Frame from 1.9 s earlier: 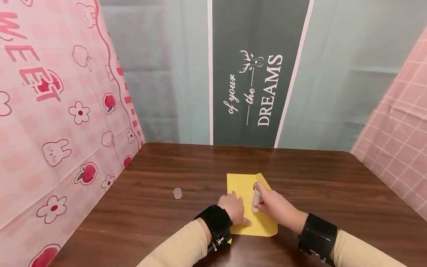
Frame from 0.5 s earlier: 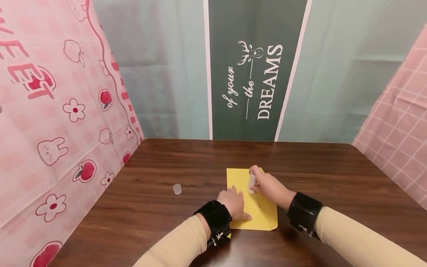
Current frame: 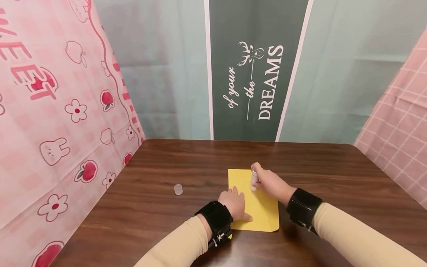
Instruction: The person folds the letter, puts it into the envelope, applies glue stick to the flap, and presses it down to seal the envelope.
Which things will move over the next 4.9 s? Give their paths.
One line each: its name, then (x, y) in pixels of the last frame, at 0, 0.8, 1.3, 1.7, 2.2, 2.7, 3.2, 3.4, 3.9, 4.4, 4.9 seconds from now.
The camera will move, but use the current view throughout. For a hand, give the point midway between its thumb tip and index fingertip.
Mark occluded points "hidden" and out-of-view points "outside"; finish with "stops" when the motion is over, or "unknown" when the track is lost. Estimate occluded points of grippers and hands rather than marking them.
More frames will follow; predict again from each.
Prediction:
white glue stick: (254, 179) (266, 181) (256, 185) (241, 182) (204, 170) (182, 171) (182, 174) stops
left hand: (252, 209) (252, 209) (262, 182) (248, 181) (207, 169) (185, 170) (184, 173) (184, 173) (194, 164) (249, 205) (249, 213)
right hand: (257, 181) (274, 182) (263, 190) (263, 193) (270, 193) (273, 195) (273, 197) (273, 197) (278, 193) (285, 195) (265, 204)

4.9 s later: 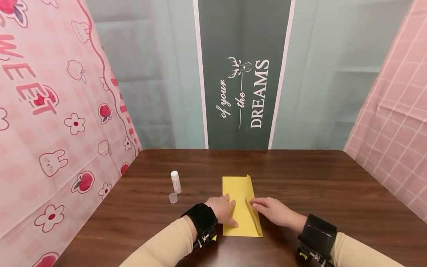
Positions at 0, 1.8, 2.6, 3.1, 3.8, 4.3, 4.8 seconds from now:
left hand: (241, 217) (243, 219) (243, 218) (244, 217) (242, 216) (206, 169) (181, 180)

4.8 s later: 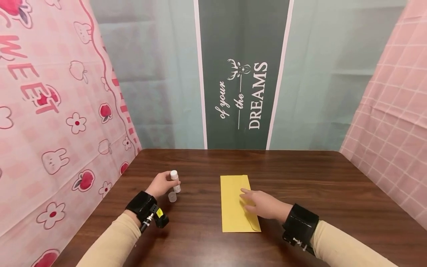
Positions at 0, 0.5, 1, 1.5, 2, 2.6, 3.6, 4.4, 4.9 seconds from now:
white glue stick: (175, 181) (194, 173) (224, 185) (229, 186) (229, 187) (228, 187) (231, 187) stops
left hand: (180, 179) (200, 174) (231, 185) (236, 186) (236, 186) (235, 187) (238, 187) stops
right hand: (248, 205) (242, 200) (234, 193) (235, 198) (235, 200) (234, 201) (236, 200) stops

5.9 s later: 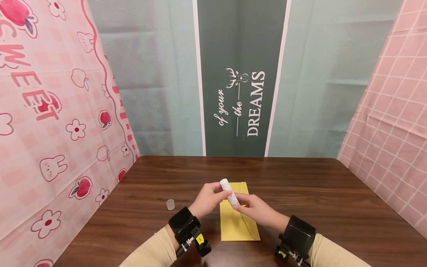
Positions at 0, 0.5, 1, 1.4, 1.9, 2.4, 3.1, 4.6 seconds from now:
right hand: (235, 205) (236, 207) (237, 209) (236, 208) (236, 209) (238, 213) stops

